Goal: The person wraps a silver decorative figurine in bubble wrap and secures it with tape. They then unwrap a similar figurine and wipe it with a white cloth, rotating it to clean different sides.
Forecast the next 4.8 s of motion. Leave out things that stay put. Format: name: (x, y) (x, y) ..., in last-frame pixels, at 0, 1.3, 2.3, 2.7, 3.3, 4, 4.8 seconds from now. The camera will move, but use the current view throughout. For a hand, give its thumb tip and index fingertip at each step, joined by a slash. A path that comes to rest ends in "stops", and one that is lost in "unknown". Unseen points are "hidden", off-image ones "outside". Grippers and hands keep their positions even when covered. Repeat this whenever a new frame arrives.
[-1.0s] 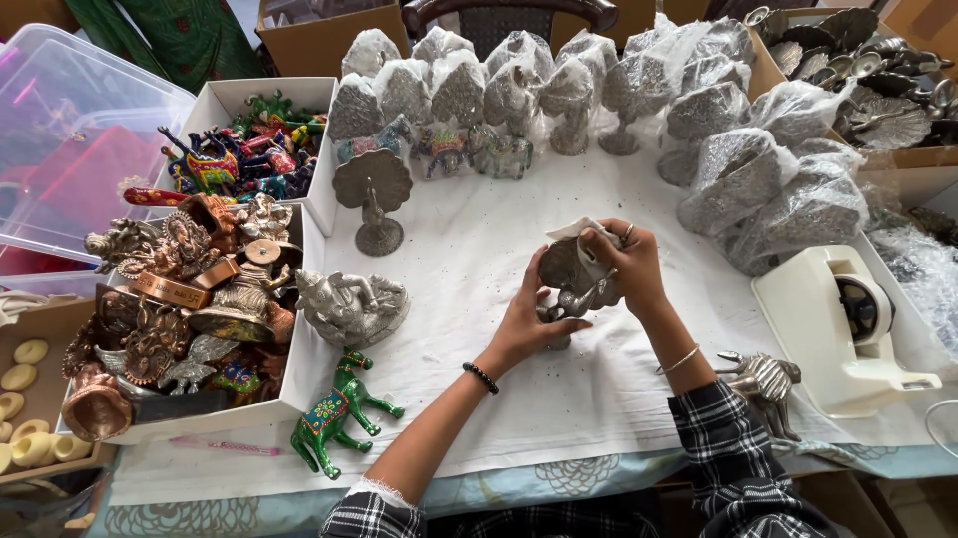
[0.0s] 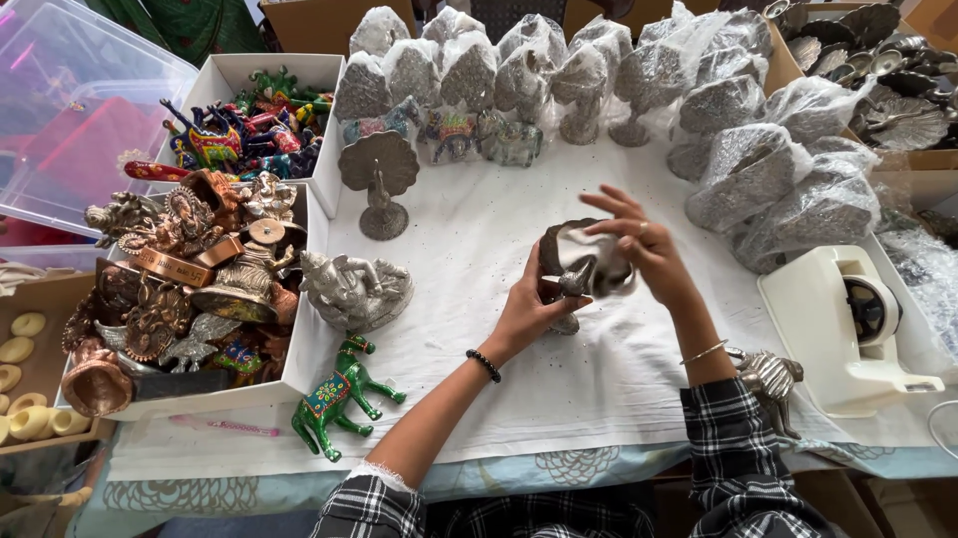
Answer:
silver peacock figurine: (570, 272) (566, 270) (576, 265) (544, 269) (503, 253) (534, 302) (531, 278)
white cloth: (599, 254) (598, 252) (596, 269) (558, 264) (498, 273) (547, 301) (501, 297)
left hand: (587, 302)/(545, 234) (587, 298)/(551, 235) (561, 282)/(551, 244) (548, 277)/(518, 237) (492, 259)/(513, 250) (550, 296)/(545, 275) (548, 288)/(533, 268)
right hand: (617, 242)/(590, 236) (614, 223)/(599, 238) (616, 219)/(577, 204) (563, 234)/(542, 243) (519, 295)/(520, 258) (553, 286)/(560, 300) (520, 304)/(515, 285)

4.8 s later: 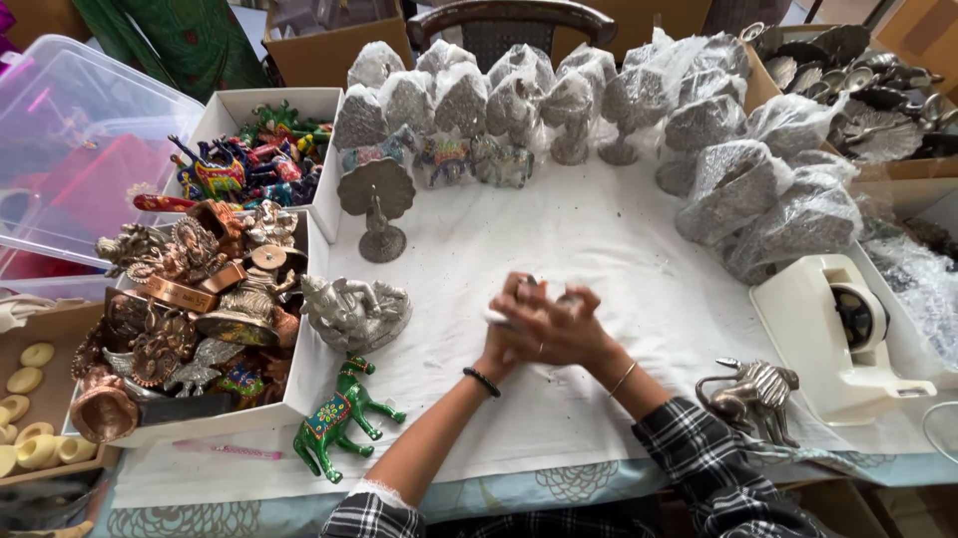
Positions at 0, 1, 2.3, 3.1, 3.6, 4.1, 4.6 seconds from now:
silver peacock figurine: (531, 299) (545, 316) (551, 320) (532, 305) (525, 277) (546, 247) (530, 253)
white cloth: (501, 318) (573, 310) (568, 319) (532, 329) (513, 310) (545, 287) (571, 269)
left hand: (548, 308)/(532, 289) (543, 297)/(533, 290) (543, 298)/(538, 290) (538, 297)/(530, 286) (536, 284)/(499, 259) (544, 284)/(510, 242) (531, 280)/(529, 256)
right hand: (520, 324)/(515, 306) (583, 256)/(575, 290) (592, 262)/(585, 294) (537, 318)/(546, 324) (502, 349)/(539, 272) (554, 262)/(545, 264) (565, 253)/(567, 227)

